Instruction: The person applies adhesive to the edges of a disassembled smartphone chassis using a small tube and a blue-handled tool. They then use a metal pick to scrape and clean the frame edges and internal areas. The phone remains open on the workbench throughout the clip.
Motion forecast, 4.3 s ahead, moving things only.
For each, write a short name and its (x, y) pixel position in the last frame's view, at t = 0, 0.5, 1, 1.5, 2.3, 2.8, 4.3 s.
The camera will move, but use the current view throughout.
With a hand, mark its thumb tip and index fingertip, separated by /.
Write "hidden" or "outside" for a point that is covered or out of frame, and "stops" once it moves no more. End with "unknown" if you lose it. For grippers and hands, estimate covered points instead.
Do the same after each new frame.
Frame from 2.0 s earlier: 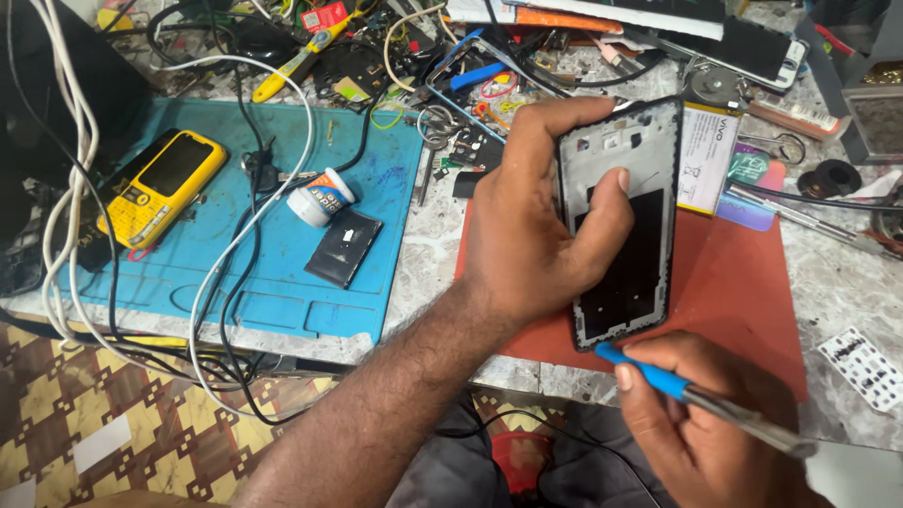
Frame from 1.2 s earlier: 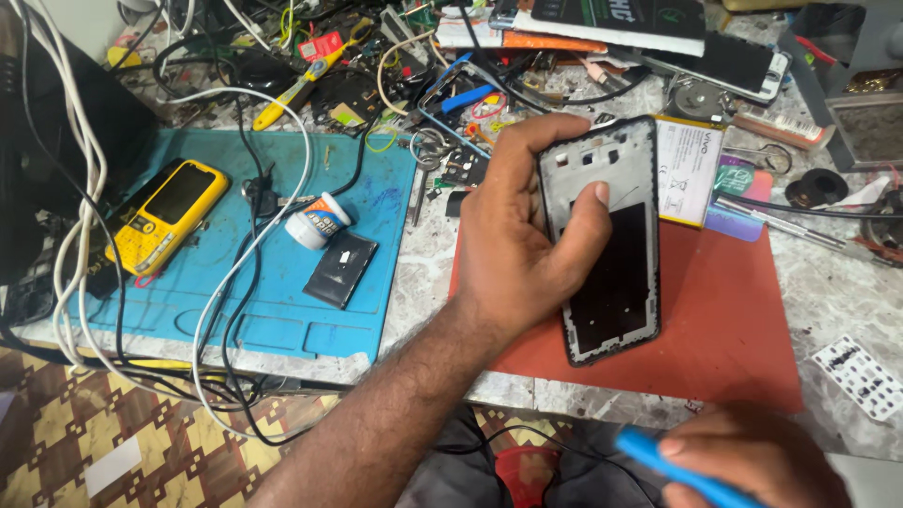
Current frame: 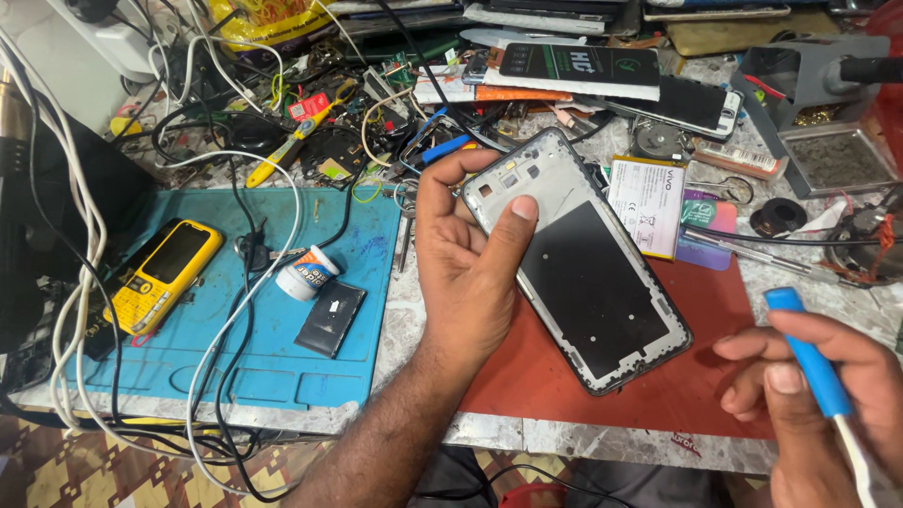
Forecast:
disassembled smartphone chassis: (576, 260) (579, 216) (687, 309) (634, 327) (641, 334) (645, 325) (617, 294)
blue-handled tool: (835, 406) (717, 299) (709, 285) (699, 265) stops
left hand: (524, 207)/(489, 164) (536, 227)/(449, 150) outside/(655, 385) (623, 276)/(612, 213) (638, 284)/(641, 237) (638, 280)/(639, 239) (627, 254)/(609, 203)
right hand: (782, 362)/(787, 320) (727, 288)/(759, 278) (753, 314)/(709, 297) (711, 346)/(687, 316) (623, 222)/(639, 221) (637, 235)/(634, 220) (608, 232)/(610, 197)

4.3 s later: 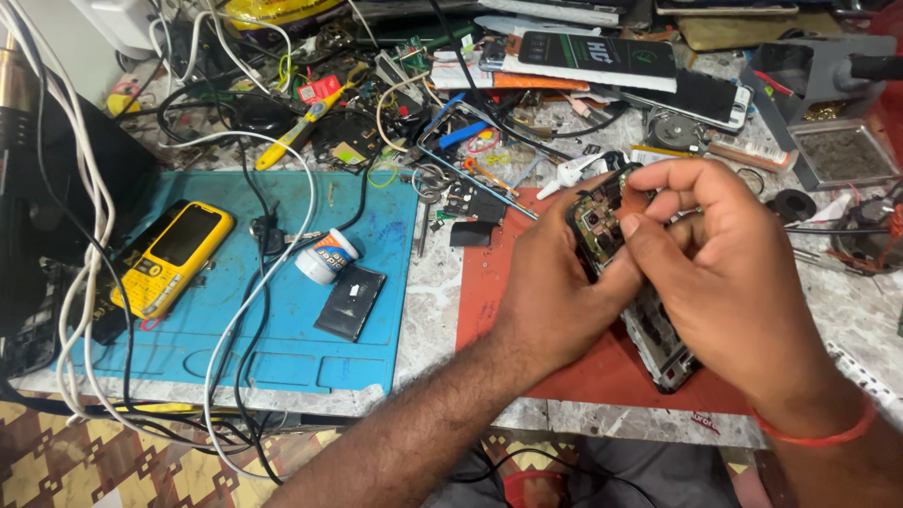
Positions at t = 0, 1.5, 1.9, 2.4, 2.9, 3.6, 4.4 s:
disassembled smartphone chassis: (632, 282) (641, 274) (649, 288) (652, 290) (661, 290) (638, 336) (632, 358)
left hand: (644, 243)/(626, 193) (632, 243)/(625, 215) (636, 249)/(622, 223) (643, 249)/(636, 214) (656, 263)/(655, 209) (574, 196)/(582, 172) (557, 421)/(559, 286)
right hand: (625, 221)/(627, 187) (665, 70)/(674, 63) (617, 64)/(619, 68) (609, 32)/(613, 31) (652, 368)/(737, 250) (669, 411)/(686, 286) (730, 331)/(717, 290)

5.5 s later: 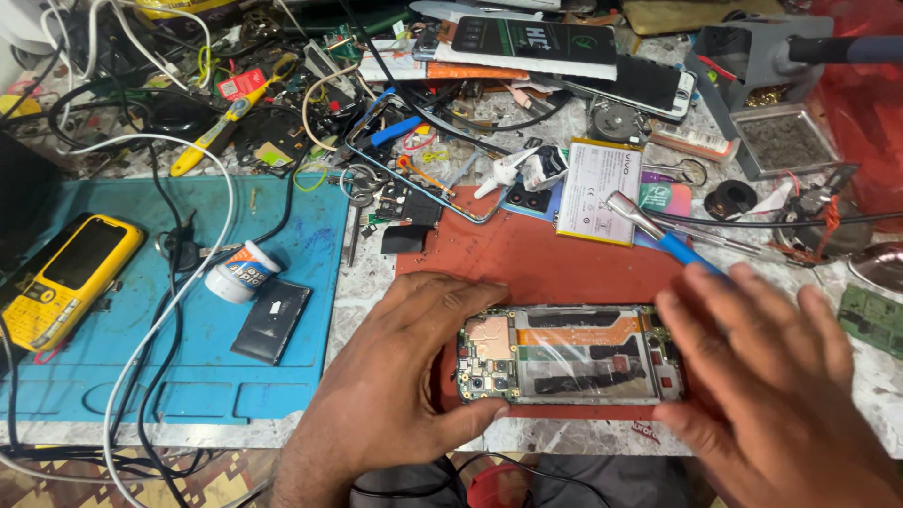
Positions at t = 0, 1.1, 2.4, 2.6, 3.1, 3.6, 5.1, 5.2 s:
disassembled smartphone chassis: (570, 356) (575, 354) (574, 330) (574, 326) stops
blue-handled tool: (673, 244) (708, 248) (798, 388) (718, 437) (765, 378) (750, 390) (715, 419) (780, 375)
left hand: (488, 413)/(492, 291) (499, 412)/(497, 294) (517, 415)/(487, 326) (517, 411)/(485, 326) (524, 402)/(491, 335) (525, 403)/(492, 335) (521, 406)/(487, 320) (520, 405)/(489, 323)
right hand: (664, 406)/(671, 305) (711, 276)/(704, 237) (710, 366)/(737, 346) (641, 386)/(670, 357) (673, 341)/(702, 319) (656, 348)/(686, 325) (648, 357)/(678, 338) (679, 342)/(706, 328)

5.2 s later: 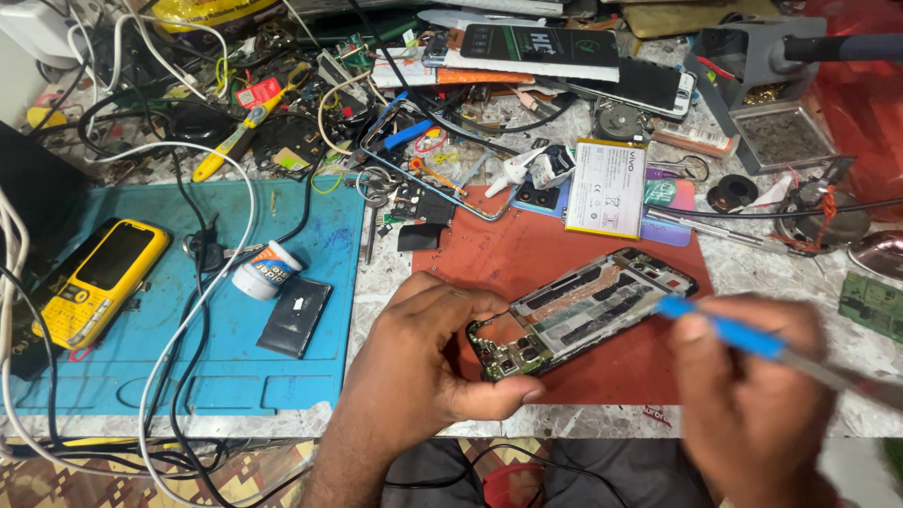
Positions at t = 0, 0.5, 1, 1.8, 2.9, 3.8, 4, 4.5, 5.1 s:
disassembled smartphone chassis: (581, 313) (580, 314) (579, 314) (578, 313) (593, 308) (602, 313) stops
blue-handled tool: (783, 353) (790, 360) (787, 355) (785, 356) (791, 330) (836, 323) (818, 345) (807, 353) (794, 344)
left hand: (533, 395)/(500, 318) (533, 395)/(500, 316) (531, 395)/(497, 315) (532, 397)/(497, 315) (522, 385)/(536, 320) (519, 377)/(522, 327) (521, 376)/(520, 328) (520, 374)/(521, 330) (521, 388)/(525, 340)
right hand: (686, 333)/(712, 319) (688, 328)/(723, 316) (697, 323)/(712, 335) (686, 311)/(696, 326) (723, 286)/(739, 259) (820, 339)/(784, 297) (762, 332)/(756, 325) (737, 331)/(743, 326) (722, 328)/(719, 317)

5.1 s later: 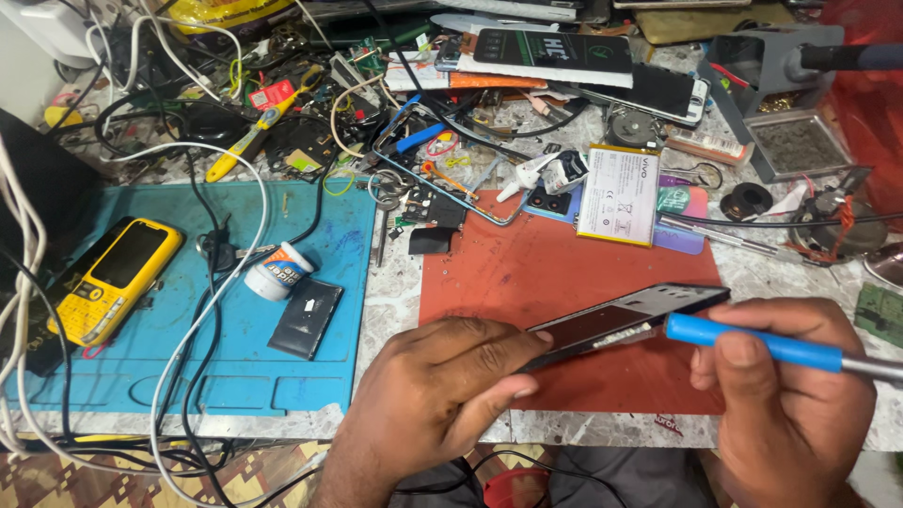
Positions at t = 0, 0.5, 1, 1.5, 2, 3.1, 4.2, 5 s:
disassembled smartphone chassis: (615, 322) (611, 357) (618, 327) (575, 302) (559, 308) (519, 275) (530, 266) (577, 290)
blue-handled tool: (807, 354) (824, 371) (846, 354) (827, 312) (672, 304) stops
thin metal pick: (734, 240) (734, 240) (734, 240) (734, 240) (736, 240) (762, 294) (831, 314) (716, 371)
left hand: (530, 393)/(534, 345) (543, 466)/(548, 374) (536, 393)/(534, 357) (497, 351)/(496, 325) (492, 356)/(484, 342) (443, 283)/(451, 290) (463, 292)/(466, 266) (516, 357)/(513, 317)
right hand: (734, 337)/(730, 326) (781, 346)/(778, 360) (815, 355)/(807, 331) (794, 316)/(765, 338) (752, 261)/(764, 229) (786, 316)/(768, 330) (828, 324)/(806, 305) (647, 327)/(667, 306)

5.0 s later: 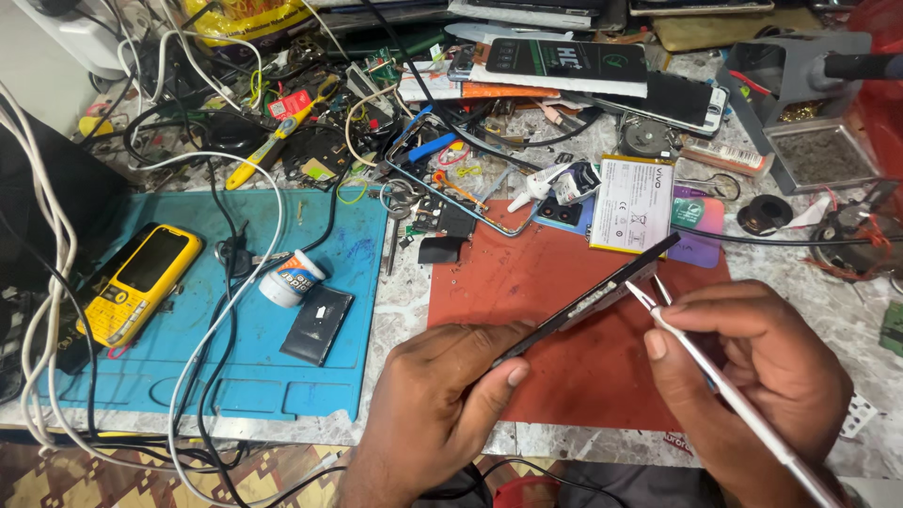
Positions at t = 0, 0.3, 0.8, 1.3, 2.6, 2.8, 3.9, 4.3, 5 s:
disassembled smartphone chassis: (587, 302) (607, 321) stops
thin metal pick: (727, 391) (771, 381) (720, 411) (712, 418) (701, 424) (698, 419) (696, 421) (684, 420) (671, 422)
left hand: (524, 368)/(522, 327) (519, 374)/(524, 343) stops
right hand: (659, 340)/(680, 319) (669, 329)/(689, 324) (661, 371)/(691, 358) (653, 371)/(685, 357) (643, 362)/(674, 359) (648, 362)/(674, 359) (639, 369)/(664, 355) (629, 371)/(658, 363) (624, 371)/(654, 366)

